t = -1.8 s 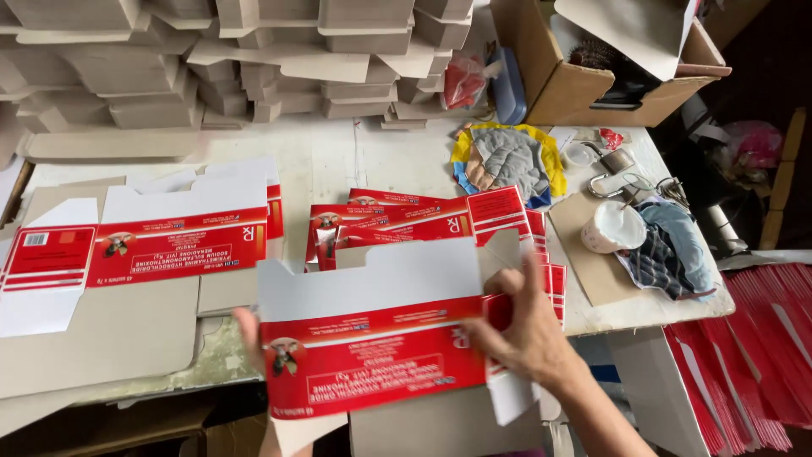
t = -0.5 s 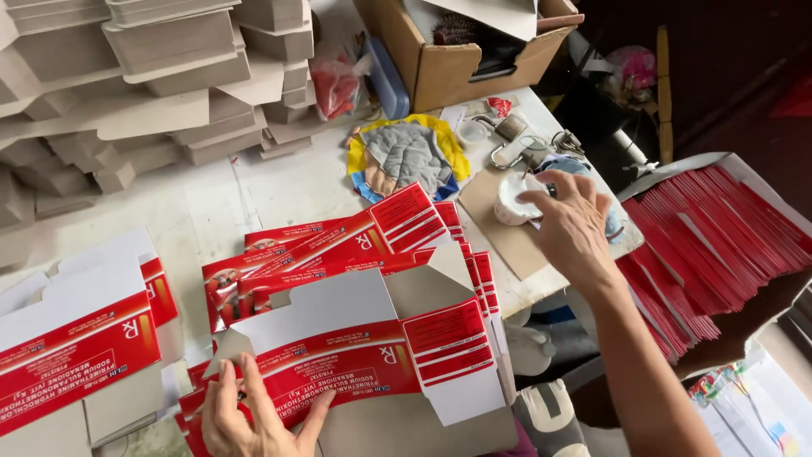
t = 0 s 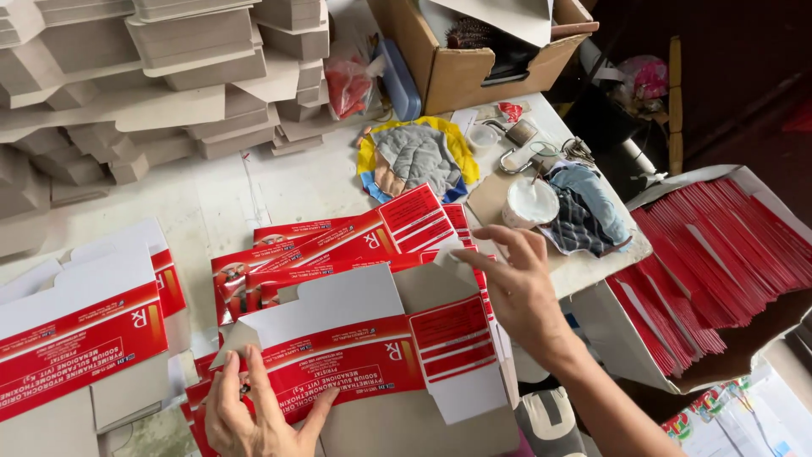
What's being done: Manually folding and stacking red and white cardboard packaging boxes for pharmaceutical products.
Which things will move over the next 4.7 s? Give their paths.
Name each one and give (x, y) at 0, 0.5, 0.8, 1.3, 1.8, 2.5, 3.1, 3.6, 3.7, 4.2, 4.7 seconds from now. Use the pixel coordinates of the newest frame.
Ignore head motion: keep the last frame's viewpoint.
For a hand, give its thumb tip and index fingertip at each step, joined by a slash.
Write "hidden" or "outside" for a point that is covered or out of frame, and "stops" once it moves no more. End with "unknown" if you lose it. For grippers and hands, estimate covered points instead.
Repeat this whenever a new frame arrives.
red and white glued carton: (362, 366) (363, 371) (356, 378) (356, 393) (356, 434) (388, 441) (346, 383) (348, 386) (344, 390) (368, 429) hidden
bundle of folded red cartons: (349, 254) (349, 254) (349, 254) (349, 254) (349, 254) (349, 254) (346, 312) (350, 327) (357, 343) (376, 395) (312, 321)
left hand: (329, 397)/(252, 351) (332, 394)/(246, 357) (336, 384)/(267, 375) (336, 409)/(271, 393) (309, 374)/(329, 338) (394, 400)/(369, 401) (309, 345)/(292, 295) (334, 392)/(276, 277) (331, 390)/(279, 265) outside/(309, 380) (328, 426)/(209, 266)
right hand: (487, 275)/(460, 259) (487, 284)/(475, 287) (317, 366)/(240, 338) (428, 345)/(454, 292) (430, 378)/(401, 326) (381, 401)/(304, 295) (403, 293)/(367, 266) (317, 264)/(325, 200) (322, 317)/(322, 230) (442, 422)/(345, 311) (390, 344)/(294, 205)

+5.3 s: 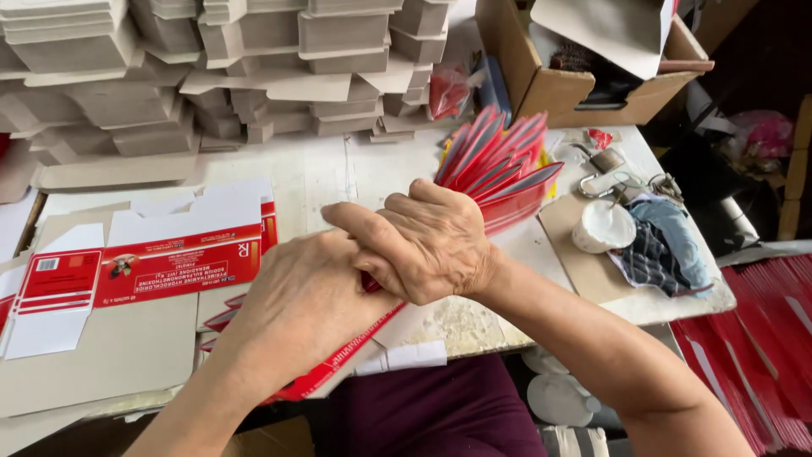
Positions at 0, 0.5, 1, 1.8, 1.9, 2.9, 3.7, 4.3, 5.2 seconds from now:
bundle of folded red cartons: (393, 273) (357, 239) (356, 259) (344, 258) (336, 262) (330, 263) (337, 244) (331, 251) (297, 304)
left hand: (404, 290)/(365, 288) (354, 316)/(302, 179) (347, 295)/(336, 238) (392, 311)/(353, 194) (382, 294)/(361, 213) (262, 341)/(237, 238) (226, 321)/(204, 226) (251, 319)/(225, 250) (219, 391)/(183, 321)
right hand: (350, 254)/(332, 193) (397, 240)/(380, 112) (431, 296)/(362, 145) (538, 183)/(499, 114) (523, 176)/(528, 85) (443, 273)/(429, 130) (457, 251)/(453, 111) (447, 247)/(430, 137) (447, 320)/(384, 153)

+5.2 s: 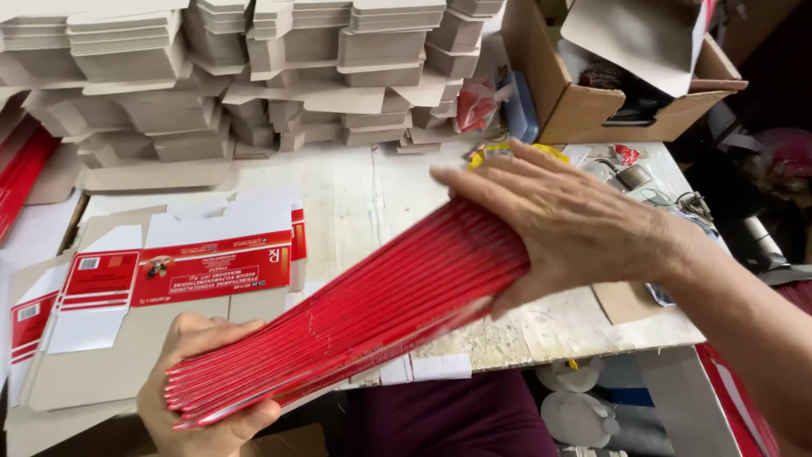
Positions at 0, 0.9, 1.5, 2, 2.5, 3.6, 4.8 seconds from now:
bundle of folded red cartons: (355, 311) (377, 258) (388, 251) (390, 253) (392, 250) (385, 267) (411, 281)
left hand: (272, 391)/(239, 322) (284, 297)/(249, 249) (306, 360)/(223, 293) (261, 401)/(257, 341) (200, 398)/(225, 301) (156, 344)/(231, 270) (298, 337)/(285, 283)
right hand: (494, 335)/(442, 169) (485, 260)/(479, 151) (494, 268)/(499, 150) (494, 263)/(521, 133) (493, 263)/(521, 131) (500, 274)/(532, 141) (557, 322)/(632, 175)

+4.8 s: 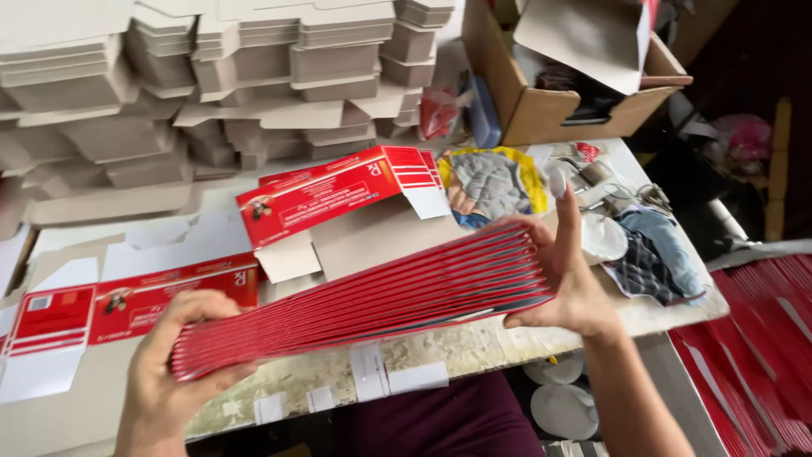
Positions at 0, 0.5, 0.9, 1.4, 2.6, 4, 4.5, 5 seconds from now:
bundle of folded red cartons: (368, 305) (344, 346) (351, 385) (377, 374) (191, 271) hidden hidden outside
left hand: (258, 374)/(239, 321) (250, 398)/(177, 322) (250, 431)/(215, 391) (267, 451)/(214, 409) outside unknown
right hand: (512, 329)/(567, 181) (469, 356)/(554, 232) (475, 384)/(551, 254) (502, 352)/(578, 223) (279, 279)/(224, 169) outside outside (139, 413)/(65, 312)

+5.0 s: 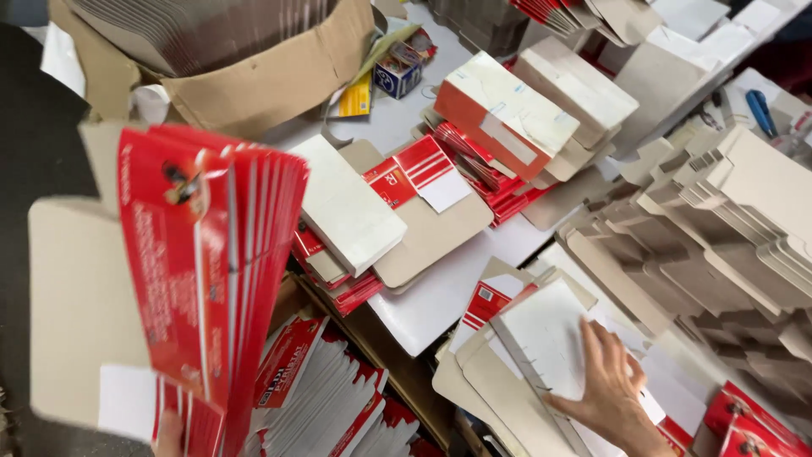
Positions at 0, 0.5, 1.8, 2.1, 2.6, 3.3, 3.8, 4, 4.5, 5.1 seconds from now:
bundle of folded red cartons: (190, 286) (317, 135) (349, 205) (348, 217) (343, 215) (322, 265) (411, 188) (411, 188) hidden hidden
white block with dark marks: (565, 355) (592, 311) (592, 311) (592, 311) (554, 335) (347, 202) (452, 215) (452, 215) hidden hidden
plain white block: (345, 206) hidden (404, 154) (409, 160) (403, 165) (403, 165) (403, 165) (403, 165) (403, 165) hidden
pair of folded red cartons: (755, 429) (755, 429) (755, 429) (755, 429) (755, 429) (755, 429) (755, 429) (802, 455) outside outside
red and white carton blank: (514, 387) (514, 387) (514, 387) (514, 387) (514, 387) (514, 387) (514, 387) (514, 387) (559, 337) (556, 325)
pile of flat carton blanks: (495, 394) (495, 394) (495, 394) (495, 394) (495, 394) (495, 394) (495, 394) (495, 394) (521, 356) (559, 355)
left hand: (179, 422)/(195, 392) (258, 232)/(276, 211) (306, 223)/(280, 205) (318, 246)/(294, 219) (316, 246)/(286, 217) (300, 241)/(280, 227) (403, 274)/(398, 257) (495, 276)/(496, 251) (508, 313)/(479, 271) outside
right hand: (539, 382)/(585, 302) (334, 218)/(352, 169) (398, 184)/(417, 106) (437, 215)/(469, 130) (542, 356)/(583, 265) (294, 228)/(314, 151) (762, 394)/(793, 353) (782, 420)/outside (742, 448)/(801, 429) outside

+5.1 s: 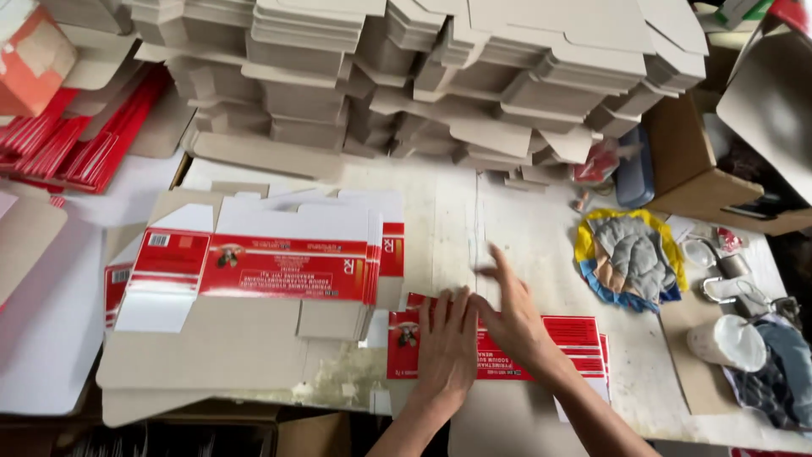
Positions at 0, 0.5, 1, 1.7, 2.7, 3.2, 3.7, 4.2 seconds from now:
pair of folded red cartons: (501, 353) (507, 377) (419, 370) stops
red and white carton blank: (247, 277) (263, 304) (475, 405) (617, 435) (496, 408) (500, 402) (488, 394) (491, 402)
left hand: (462, 327)/(468, 292) (476, 356)/(478, 323) (474, 358)/(471, 334) (470, 353)/(462, 322) (433, 377)/(416, 327) (480, 416)/(439, 347) (471, 411)/(435, 344) (469, 413)/(433, 346)
right hand: (463, 306)/(479, 249) (363, 312)/(313, 297) (608, 377)/(644, 310) (763, 384)/(784, 304) (544, 371)/(589, 320) (608, 369)/(639, 320) (711, 364)/(698, 345) (636, 358)/(608, 339)

